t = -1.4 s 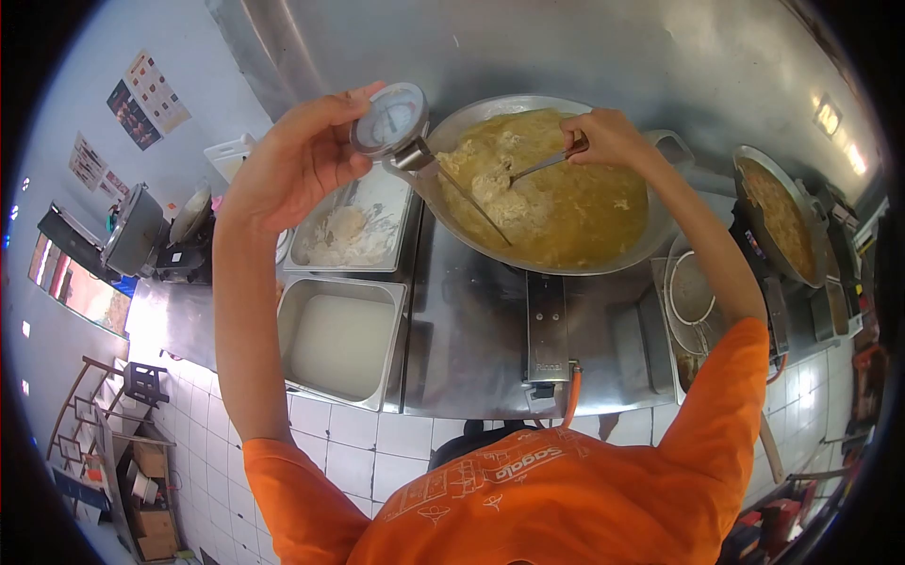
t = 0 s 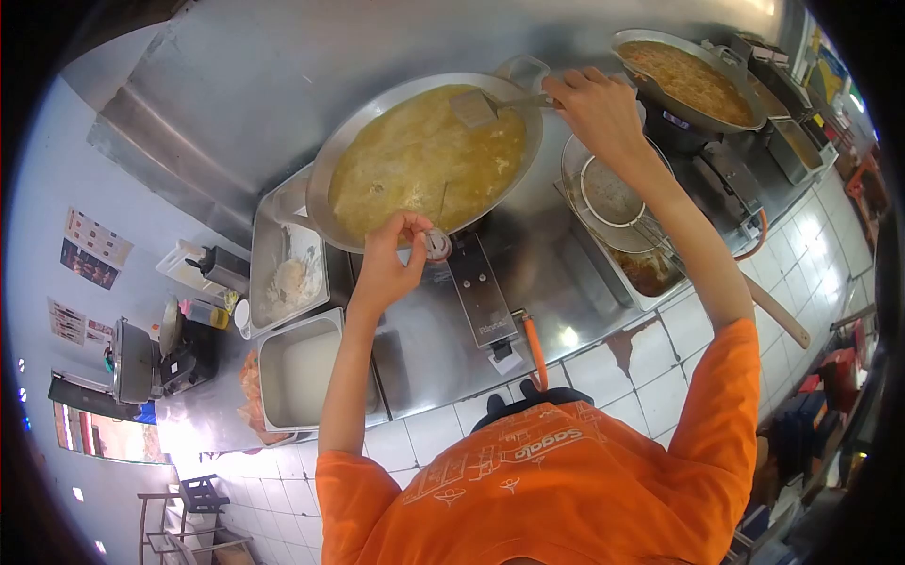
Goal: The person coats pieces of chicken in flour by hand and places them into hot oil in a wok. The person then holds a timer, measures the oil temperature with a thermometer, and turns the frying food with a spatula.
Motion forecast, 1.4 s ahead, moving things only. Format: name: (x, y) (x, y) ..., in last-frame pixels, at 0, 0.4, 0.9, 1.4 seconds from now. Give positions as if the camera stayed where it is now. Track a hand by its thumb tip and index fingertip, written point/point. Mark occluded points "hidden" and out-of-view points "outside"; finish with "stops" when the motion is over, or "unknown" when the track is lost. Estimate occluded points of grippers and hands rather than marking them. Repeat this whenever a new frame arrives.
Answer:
slotted metal spatula: (506, 103) (511, 107) (655, 232) (638, 250)
left hand: (420, 235)/(422, 224) (431, 234)/(429, 217) (383, 369)/(370, 365) (419, 442)/(410, 435)
right hand: (572, 103)/(551, 86) (575, 112)/(566, 99) (698, 273)/(705, 268) (686, 292)/(685, 285)

